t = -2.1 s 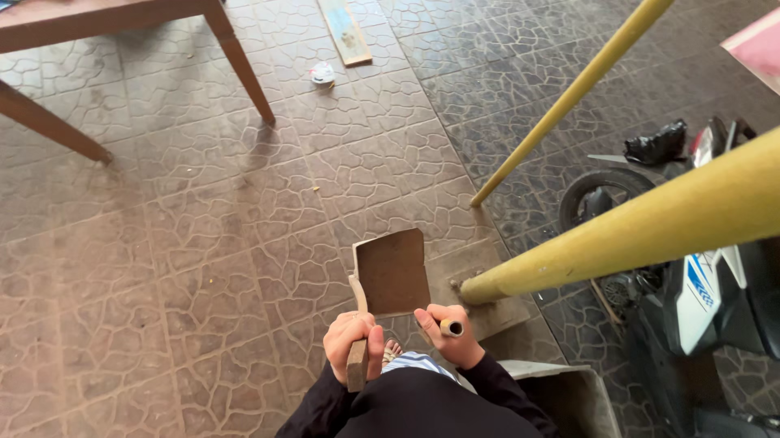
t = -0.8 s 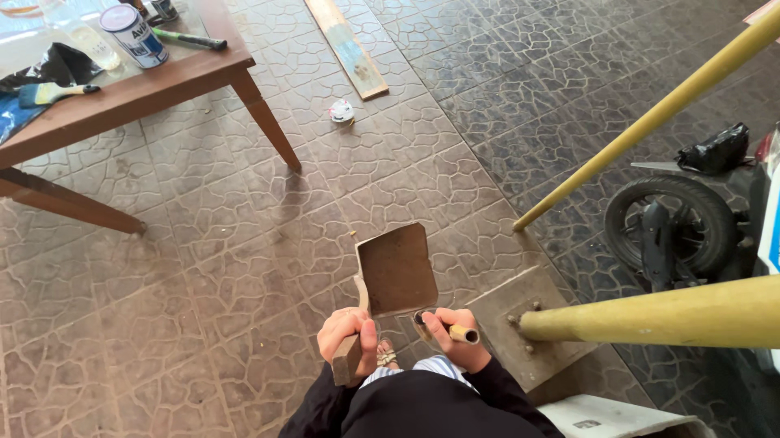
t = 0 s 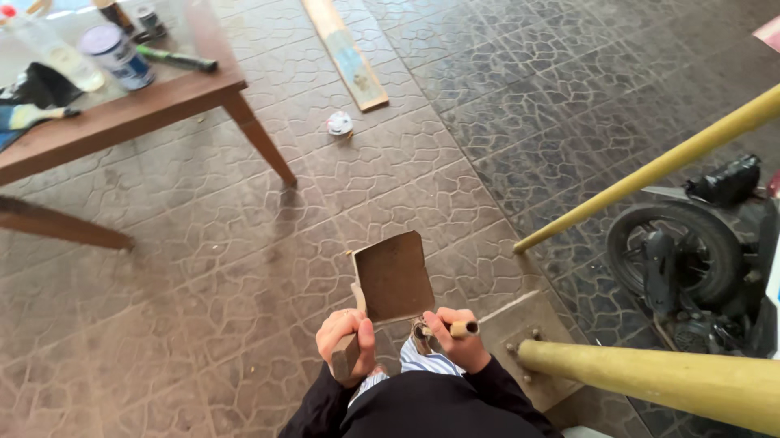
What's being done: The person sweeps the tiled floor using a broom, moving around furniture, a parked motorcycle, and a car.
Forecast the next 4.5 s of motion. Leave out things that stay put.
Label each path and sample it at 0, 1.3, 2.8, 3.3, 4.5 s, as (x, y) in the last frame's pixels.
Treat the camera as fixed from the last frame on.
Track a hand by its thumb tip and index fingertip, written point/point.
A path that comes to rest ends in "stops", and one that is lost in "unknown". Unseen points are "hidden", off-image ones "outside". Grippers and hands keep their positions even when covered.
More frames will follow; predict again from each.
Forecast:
brown dustpan with wooden handle: (389, 280) (501, 196) (507, 167) (508, 213) (521, 260)
straw broom with long handle: (434, 331) (517, 274) (519, 204) (534, 248) (532, 290)
left hand: (366, 320)/(364, 332) (478, 226)/(471, 236) (516, 161)/(519, 162) (535, 216)/(532, 212) (532, 253)/(531, 248)
right hand: (428, 316)/(443, 332) (510, 256)/(520, 276) (524, 200)/(520, 219) (532, 244)/(523, 258) (530, 284)/(519, 292)

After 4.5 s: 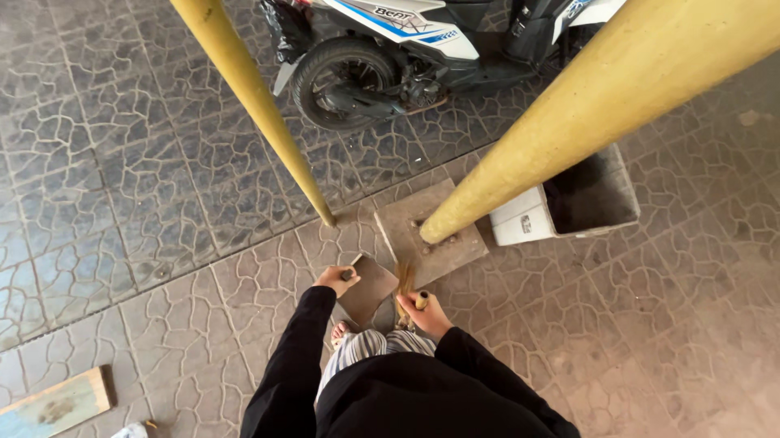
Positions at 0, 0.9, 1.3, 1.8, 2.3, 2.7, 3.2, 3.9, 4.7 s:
brown dustpan with wooden handle: (368, 290) (359, 276) (358, 272) (352, 272) (352, 270) (350, 268) (351, 272) (350, 274) (356, 282)
left hand: (361, 277)/(355, 276) (349, 264)/(350, 257) (345, 254)/(347, 248) (339, 245)/(329, 226) (344, 236)/(331, 208) (343, 230)/(324, 202) (342, 232)/(325, 205) (340, 234)/(323, 208) (371, 276)/(366, 245)

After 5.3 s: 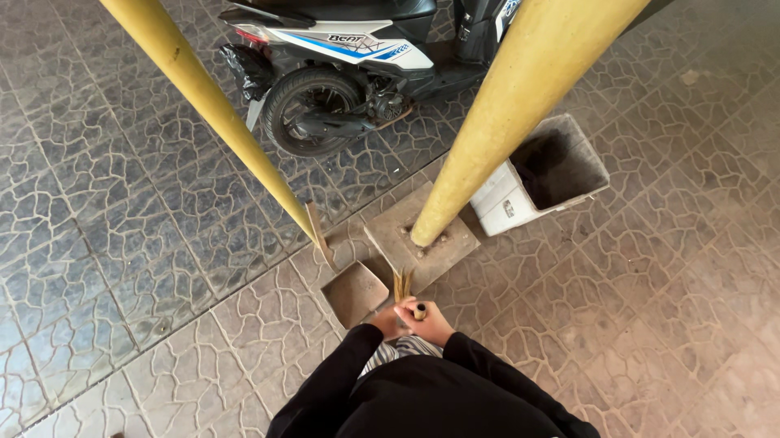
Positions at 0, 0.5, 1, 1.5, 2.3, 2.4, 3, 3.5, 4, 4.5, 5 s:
straw broom with long handle: (403, 301) (396, 307) (397, 309) (408, 315) (448, 313) (451, 312) (442, 311) (439, 321) (453, 343) (506, 374) (571, 416)
left hand: (416, 331)/(417, 295) (424, 326)/(425, 325) (434, 329)/(431, 327) (448, 333)/(451, 330) (471, 333)/(469, 337) (473, 333)/(470, 339) (453, 344)/(446, 343) (444, 354)/(446, 347) (452, 386)/(446, 382) (505, 413)/(499, 410) outside
right hand: (399, 311)/(399, 312) (391, 316)/(396, 321) (399, 322)/(403, 328) (416, 325)/(414, 329) (453, 324)/(457, 334) (455, 323)/(458, 334) (442, 317)/(451, 338) (431, 324)/(435, 342) (456, 353)/(451, 370) (524, 391)/(518, 409) (590, 436)/outside

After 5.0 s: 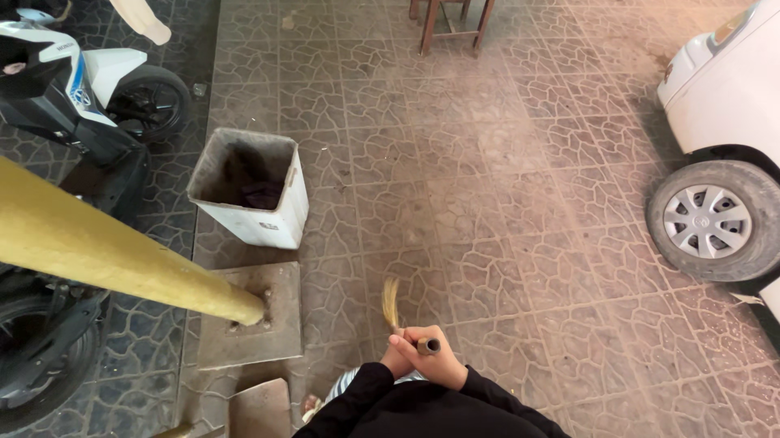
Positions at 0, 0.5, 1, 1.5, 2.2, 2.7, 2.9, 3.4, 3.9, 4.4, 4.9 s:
straw broom with long handle: (396, 327) (397, 305) (373, 243) (350, 215) (360, 167) (396, 128) (407, 125) (401, 106) (379, 51) (353, 32) (346, 5)
left hand: (429, 345)/(424, 347) (430, 329)/(423, 329) (402, 273)/(398, 274) (383, 246)/(377, 249) (393, 186)/(389, 187) (423, 155)/(419, 157) (427, 155)/(423, 160) (423, 138)/(421, 140) (401, 82)/(398, 83) (377, 64)/(372, 69) (371, 28)/(370, 31)
right hand: (394, 340)/(406, 352) (398, 308)/(410, 322) (365, 234)/(375, 250) (345, 206)/(354, 222) (361, 146)/(378, 159) (398, 107)/(408, 119) (404, 104)/(412, 115) (402, 80)/(411, 91) (373, 23)/(384, 35) (349, 8)/(361, 17) outside

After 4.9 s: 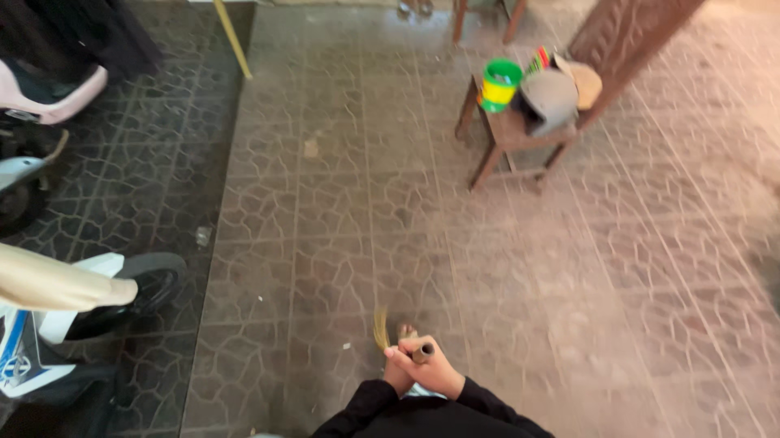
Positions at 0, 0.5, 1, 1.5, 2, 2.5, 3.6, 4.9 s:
straw broom with long handle: (388, 347) (400, 258) (401, 235) (352, 180) (326, 146) (324, 118) (353, 59) (296, 8)
left hand: (426, 353)/(424, 352) (435, 270)/(432, 274) (433, 250)/(430, 252) (386, 194)/(385, 194) (358, 172)/(356, 176) (358, 126)/(358, 127) (384, 80)/(383, 81) (325, 30)/(325, 32)
right hand: (388, 351)/(413, 361) (401, 254)/(420, 262) (397, 226)/(412, 233) (352, 160)/(364, 170) (320, 126)/(332, 137) (325, 98)/(339, 106) (351, 32)/(362, 38) outside

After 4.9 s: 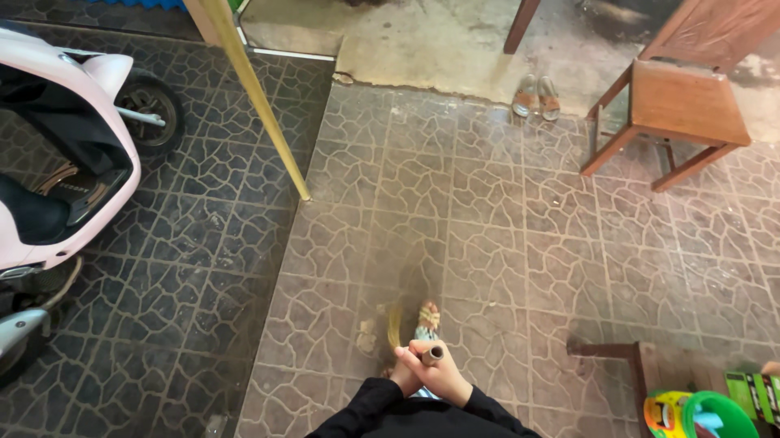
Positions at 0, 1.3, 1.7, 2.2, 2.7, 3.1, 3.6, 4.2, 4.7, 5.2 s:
straw broom with long handle: (397, 347) (453, 199) (450, 148) (431, 108) (455, 91) (489, 61) (514, 60) (508, 32) outside outside
left hand: (437, 358)/(436, 360) (477, 228)/(473, 231) (469, 182)/(465, 183) (448, 148)/(443, 150) (467, 129)/(466, 129) (501, 102)/(498, 103) (520, 103)/(515, 103) (516, 70)/(512, 71) (493, 39)/(490, 39) (499, 36)/(496, 38)
right hand: (399, 352)/(412, 364) (458, 180)/(470, 191) (446, 128)/(460, 142) (435, 86)/(441, 99) (456, 63)/(464, 77) (497, 32)/(504, 45) (520, 27)/(524, 40) (512, 1)/(514, 14) outside outside

